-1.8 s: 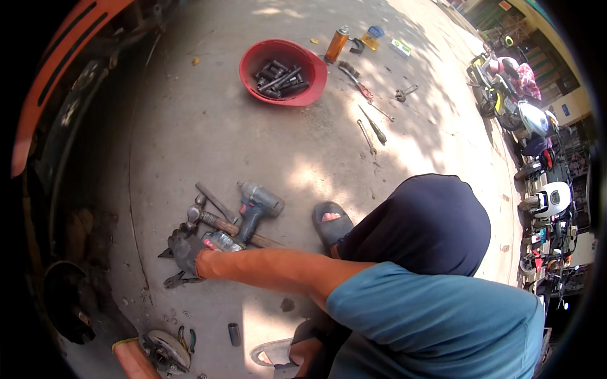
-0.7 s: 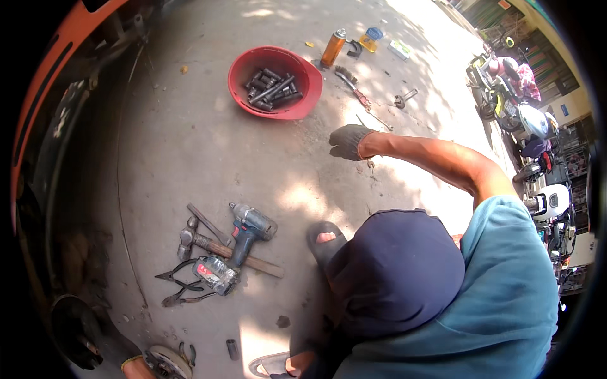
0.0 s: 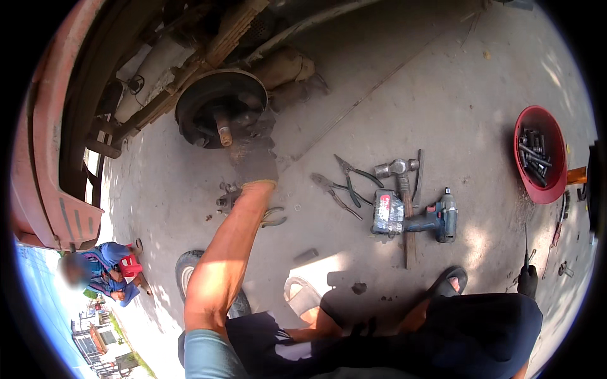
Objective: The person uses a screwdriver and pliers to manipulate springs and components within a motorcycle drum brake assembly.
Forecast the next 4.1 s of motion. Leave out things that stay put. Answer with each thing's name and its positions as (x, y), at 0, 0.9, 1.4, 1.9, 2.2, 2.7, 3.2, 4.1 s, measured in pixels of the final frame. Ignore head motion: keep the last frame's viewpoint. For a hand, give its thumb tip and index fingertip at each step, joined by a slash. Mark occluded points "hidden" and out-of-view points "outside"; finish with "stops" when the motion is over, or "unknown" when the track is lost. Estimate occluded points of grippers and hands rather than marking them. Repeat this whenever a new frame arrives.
black-handled screwdriver: (526, 258) (314, 98) (314, 97) (264, 102) (304, 90) (298, 88) (305, 92) (262, 99)
dark curved brake shoe: (258, 131) (268, 116) (261, 118) (260, 117) (278, 114) (277, 114) (278, 114) (281, 117)
left hand: (267, 132)/(253, 120) (266, 148)/(266, 139) (266, 154)/(266, 144) (271, 152)/(270, 142) (279, 153)/(278, 144) (279, 142)/(277, 132) (281, 142)/(278, 132) (282, 147)/(276, 137)
right hand: (525, 267)/(523, 271) (346, 107)/(353, 97) (348, 112)/(346, 96) (303, 125)/(307, 115) (345, 102)/(339, 81) (343, 96)/(335, 74) (351, 102)/(339, 80) (307, 104)/(294, 85)

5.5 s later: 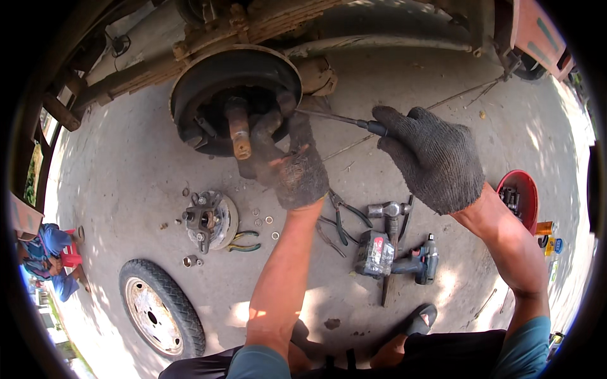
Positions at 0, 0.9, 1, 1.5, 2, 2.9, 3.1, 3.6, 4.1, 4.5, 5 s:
black-handled screwdriver: (357, 122) (346, 133) (344, 136) (345, 130) (366, 112) (395, 169) (409, 184) (395, 198) (401, 193) stops
combination pliers with dark handles: (329, 235) (329, 235) (329, 235) (329, 235) (329, 235) (329, 235) (329, 235) (322, 238) (318, 243) stops
dark curved brake shoe: (280, 125) (270, 132) (270, 132) (269, 133) (289, 125) (284, 116) (271, 126) (307, 106) stops
left hand: (305, 156)/(295, 141) (304, 156)/(296, 141) (305, 156)/(297, 142) (305, 154)/(297, 141) (317, 151)/(308, 139) (259, 134)/(263, 120) (250, 149)/(254, 136) (328, 235)/(328, 225) (230, 270)/(218, 270) (305, 290)/(303, 285) (311, 290)/(306, 283)
right hand: (389, 142)/(384, 113) (369, 154)/(364, 130) (367, 158)/(362, 134) (372, 149)/(368, 126) (391, 131)/(387, 110) (429, 194)/(424, 165) (431, 197)/(427, 180) (414, 201)/(412, 199) (397, 202)/(396, 197) (410, 190)/(414, 183) (407, 191)/(410, 184)

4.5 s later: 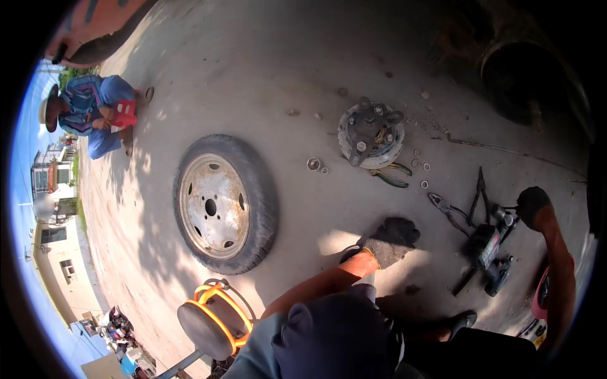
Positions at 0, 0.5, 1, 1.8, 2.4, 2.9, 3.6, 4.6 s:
black-handled screwdriver: (515, 208) (516, 209) (508, 201) (506, 204) (517, 163) (556, 165) (557, 147) (557, 145)
long-nose pliers with black handles: (481, 190) (481, 190) (481, 190) (474, 188) (493, 214) (491, 222) (501, 161) (515, 124)
left hand: (409, 247)/(408, 241) (419, 250)/(416, 241) (409, 248)/(408, 239) (461, 194)/(459, 186) (471, 208)/(475, 205) (478, 234)/(477, 227) (469, 168)/(474, 158) (491, 140)/(489, 133)
right hand: (519, 212)/(523, 208) (518, 211)/(521, 207) (517, 203)/(517, 200) (518, 198)/(516, 196) (513, 194)/(508, 194) (547, 182)/(544, 188) (562, 170)/(561, 157) (564, 168)/(564, 156)

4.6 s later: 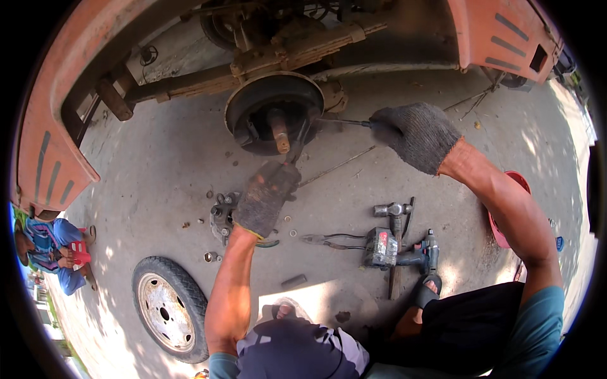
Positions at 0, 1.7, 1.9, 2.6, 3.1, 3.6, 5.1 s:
black-handled screwdriver: (362, 123) (364, 124) (364, 131) (362, 118) (360, 116) (346, 116) (365, 115)
long-nose pliers with black handles: (296, 150) (296, 156) (296, 156) (297, 150) (295, 149) (295, 156) (333, 212)
left hand: (287, 178)/(294, 169) (282, 175)/(284, 171) (285, 175)/(288, 176) (286, 174)/(294, 180) (284, 175)/(291, 180) (286, 185)/(290, 183) (291, 157)/(296, 147)
right hand: (383, 134)/(382, 122) (381, 134)/(380, 123) (379, 141)/(381, 130) (381, 124)/(373, 104) (379, 121)/(373, 105) (362, 118)/(358, 109) (385, 122)/(382, 108)

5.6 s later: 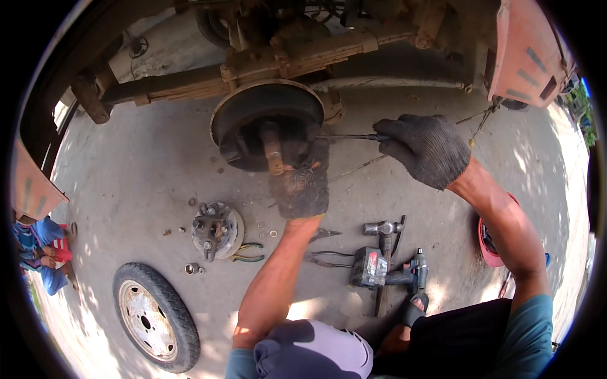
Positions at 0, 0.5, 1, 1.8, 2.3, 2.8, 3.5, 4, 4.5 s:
black-handled screwdriver: (366, 136) (368, 143) (361, 132) (365, 137) (366, 120) (349, 133) (357, 101) (372, 127) (368, 149)
left hand: (280, 176)/(286, 168) (291, 168)/(280, 146) (296, 163)/(275, 141) (287, 165)/(282, 145) (289, 176)/(289, 156) (294, 165)/(290, 143) (318, 162)/(314, 158) (285, 155)/(294, 135) (282, 167)/(280, 149)
right hand: (388, 147)/(386, 130) (385, 155)/(383, 136) (385, 143)/(381, 124) (383, 145)/(384, 130) (384, 125)/(378, 103) (387, 135)/(380, 114) (423, 88)/(412, 79) (407, 141)/(397, 119) (395, 165)/(390, 147)

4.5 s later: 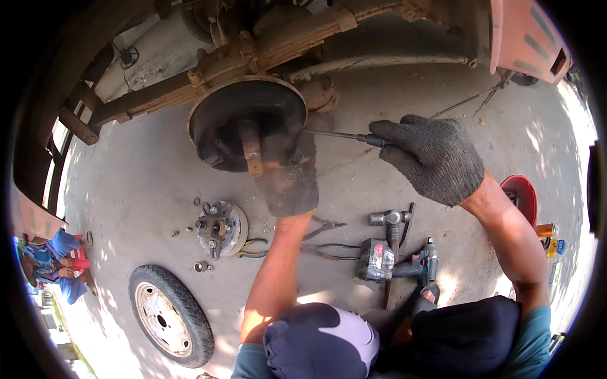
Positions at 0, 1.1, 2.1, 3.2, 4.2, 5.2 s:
black-handled screwdriver: (358, 137) (344, 141) (356, 143) (327, 133) (356, 138) (357, 141)
dark curved brake shoe: (294, 137) (299, 142) (300, 138) (308, 133) (304, 131) (300, 132)
left hand: (274, 162)/(271, 143) (270, 167)/(274, 143) (277, 188)/(279, 172) (280, 158)/(274, 133) (283, 184)/(284, 174) (286, 172)/(283, 167)
right hand: (390, 153)/(384, 133) (369, 151)/(362, 131) (384, 164)/(376, 138) (362, 145)/(354, 123) (384, 154)/(378, 134) (383, 154)/(379, 137)

